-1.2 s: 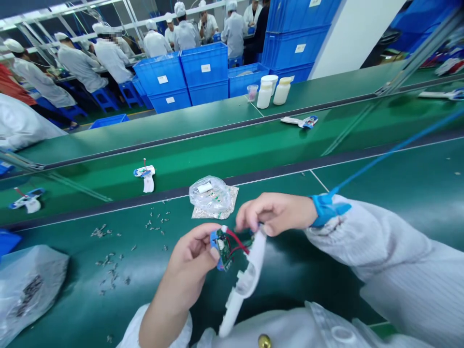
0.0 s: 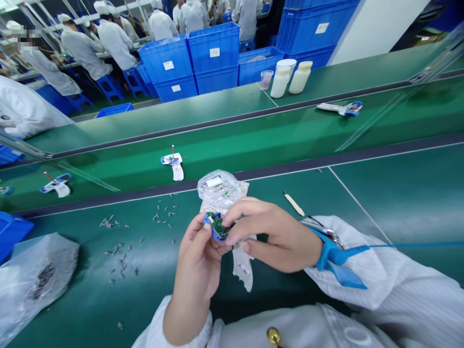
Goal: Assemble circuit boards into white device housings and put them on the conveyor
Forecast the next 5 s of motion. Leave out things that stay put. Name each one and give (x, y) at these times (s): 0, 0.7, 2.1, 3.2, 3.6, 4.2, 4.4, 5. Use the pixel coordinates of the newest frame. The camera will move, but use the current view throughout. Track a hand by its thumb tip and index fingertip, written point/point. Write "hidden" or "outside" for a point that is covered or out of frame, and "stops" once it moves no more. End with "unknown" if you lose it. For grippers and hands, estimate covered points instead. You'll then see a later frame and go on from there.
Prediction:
white device housing with circuit board: hidden hidden (277, 267) (335, 112) stops
white device housing with circuit board: (174, 164) (174, 164) (174, 164) (228, 150) (223, 208) (234, 229) (238, 230) (246, 243)
left hand: (214, 223)/(212, 217) (217, 225)/(215, 216) (256, 266)/(242, 229) (243, 254)/(239, 232) (237, 227)/(233, 210) (233, 239)/(251, 236) (234, 238)/(255, 247) (233, 233)/(260, 266)
right hand: (240, 241)/(229, 247) (238, 203)/(239, 221) (259, 246)/(280, 268) (230, 156)/(233, 154) (241, 201)/(238, 202) (258, 212)/(249, 213) (262, 214)/(252, 215) (263, 221)/(258, 223)

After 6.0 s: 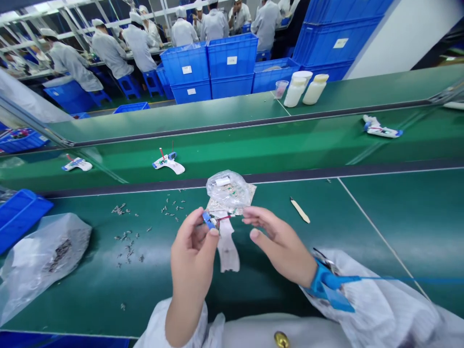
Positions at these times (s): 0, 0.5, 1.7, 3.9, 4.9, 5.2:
white device housing with circuit board: (225, 237) (239, 237) (253, 234) (259, 252) (257, 283) (257, 283)
white device housing with circuit board: (169, 163) (169, 163) (169, 163) (169, 163) (258, 246) (290, 288)
left hand: (216, 225)/(202, 208) (225, 228)/(209, 210) (232, 235)/(226, 213) (235, 247)/(236, 224) (216, 209)/(228, 212) (237, 242)/(256, 216)
right hand: (247, 229)/(239, 213) (236, 203)/(233, 211) (237, 219)/(244, 234) (251, 187)/(247, 191) (284, 236)/(269, 218) (310, 272)/(265, 252)

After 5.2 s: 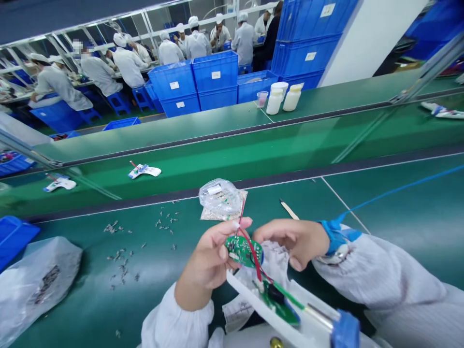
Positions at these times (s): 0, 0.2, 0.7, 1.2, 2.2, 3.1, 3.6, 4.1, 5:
white device housing with circuit board: (276, 288) (267, 243) (218, 240) (230, 244) (221, 236) (245, 230) (247, 240) (256, 211) (293, 132)
white device housing with circuit board: (145, 171) (145, 171) (145, 171) (145, 171) (145, 171) (145, 171) (145, 171) (145, 171) (213, 174)
left hand: (227, 249)/(246, 222) (230, 266)/(237, 222) (214, 235)/(212, 221) (227, 240)/(219, 236) (214, 217)/(222, 226) (229, 248)/(232, 225) (252, 270)/(233, 237) (248, 264)/(225, 222) (222, 223)/(224, 216)
right hand: (298, 271)/(258, 256) (288, 259)/(252, 264) (249, 222)/(239, 220) (221, 228)/(228, 239) (230, 242)/(228, 255) (240, 233)/(257, 252) (249, 243)/(274, 264) (259, 185)/(262, 196) (230, 184)/(229, 184)

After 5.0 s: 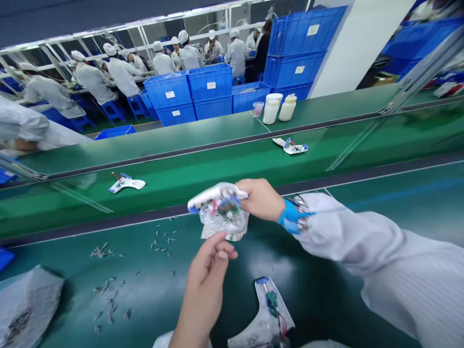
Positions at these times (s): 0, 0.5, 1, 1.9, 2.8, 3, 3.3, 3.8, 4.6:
white device housing with circuit board: (219, 198) (240, 246) (238, 254) (259, 297) (261, 293) (271, 299) (280, 299) (269, 298) (277, 306)
left hand: (228, 248)/(229, 238) (246, 263)/(240, 248) (209, 260)/(216, 245) (236, 272)/(224, 253) (220, 258)/(225, 246) (229, 265)/(231, 247) (239, 284)/(231, 251) (248, 294)/(236, 255) (272, 308)/(251, 253)
right hand: (233, 199)/(231, 199) (247, 234)/(246, 242) (252, 244)/(250, 250) (235, 239)/(242, 251) (249, 273)/(249, 284) (254, 249)/(253, 260) (252, 263)/(262, 282) (257, 272)/(287, 292) (267, 285)/(293, 307)

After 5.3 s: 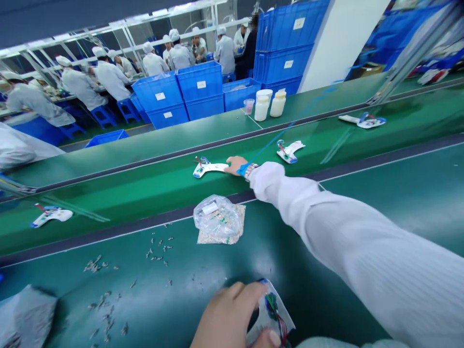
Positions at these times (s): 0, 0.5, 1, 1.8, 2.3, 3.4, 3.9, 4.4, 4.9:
white device housing with circuit board: (210, 168) (205, 228) outside outside (182, 338) (204, 307) (207, 308) (210, 308) (214, 313)
small metal battery spring contact: hidden hidden hidden hidden (193, 309) (211, 336) (215, 345) (214, 339) outside
left hand: (271, 327)/(269, 289) (222, 275)/(201, 245) outside/(142, 330) unknown
right hand: (225, 169)/(227, 165) (225, 241)/(225, 229) (194, 271)/(193, 274) (183, 283)/(186, 273) (193, 301)/(196, 297) (209, 340)/(215, 334) (214, 346)/outside (215, 345)/(223, 345) outside/(222, 338)

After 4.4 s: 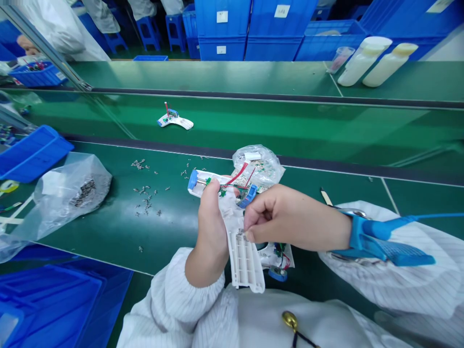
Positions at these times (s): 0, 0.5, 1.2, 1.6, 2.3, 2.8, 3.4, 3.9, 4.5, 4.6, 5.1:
white device housing with circuit board: (233, 220) (237, 224) (240, 223) (242, 221) (318, 243) (317, 213) (282, 222) (277, 215) (279, 208) (283, 211) (291, 227)
small metal battery spring contact: (243, 234) (248, 241) (248, 240) (244, 245) (277, 258) hidden hidden hidden hidden hidden hidden
left hand: (216, 178)/(237, 182) (213, 180)/(232, 195) unknown
right hand: (244, 236)/(249, 240) (247, 244)/(254, 233) (265, 248)/(250, 249) (297, 193)/(274, 194) (417, 215)/(290, 207) (328, 282)/(328, 225) (284, 192)/(274, 185) (282, 165)/(272, 164) (281, 184)/(270, 197) (288, 184)/(279, 202) (292, 211)/(307, 234)

